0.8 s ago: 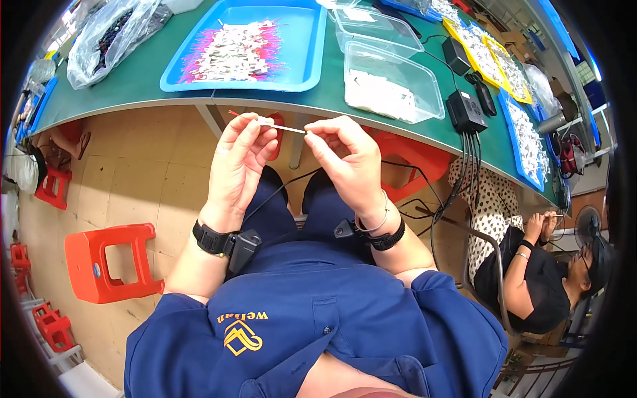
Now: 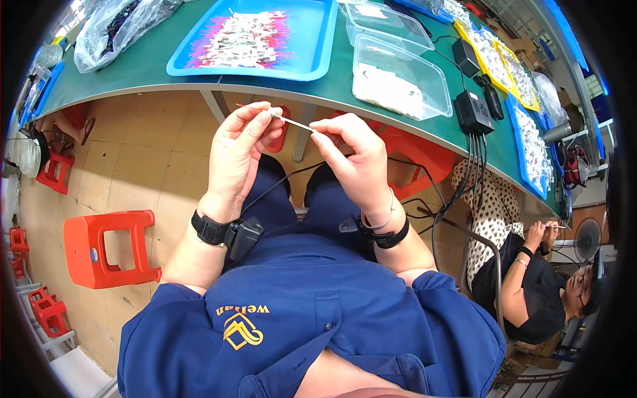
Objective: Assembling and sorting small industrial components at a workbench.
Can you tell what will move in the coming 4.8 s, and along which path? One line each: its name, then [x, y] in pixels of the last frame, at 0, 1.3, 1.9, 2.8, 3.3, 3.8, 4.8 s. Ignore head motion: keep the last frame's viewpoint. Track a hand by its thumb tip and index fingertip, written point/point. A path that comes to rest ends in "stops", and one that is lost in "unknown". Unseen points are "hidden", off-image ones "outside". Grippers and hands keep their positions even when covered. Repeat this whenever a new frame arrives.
thin red and white wire component with white sleeve: [278, 116] [284, 119] [300, 124] [287, 118] [290, 119] [290, 111] [313, 103]
left hand: [261, 117]/[266, 105] [270, 120]/[272, 104] [286, 128]/[291, 114] [271, 118]/[276, 104] [276, 121]/[280, 109] [274, 113]/[277, 102] [292, 102]/[300, 94]
right hand: [318, 137]/[315, 126] [320, 139]/[315, 125] [314, 136]/[322, 120] [314, 138]/[317, 134] [309, 139]/[310, 127] [333, 122]/[310, 116] [354, 116]/[330, 104]

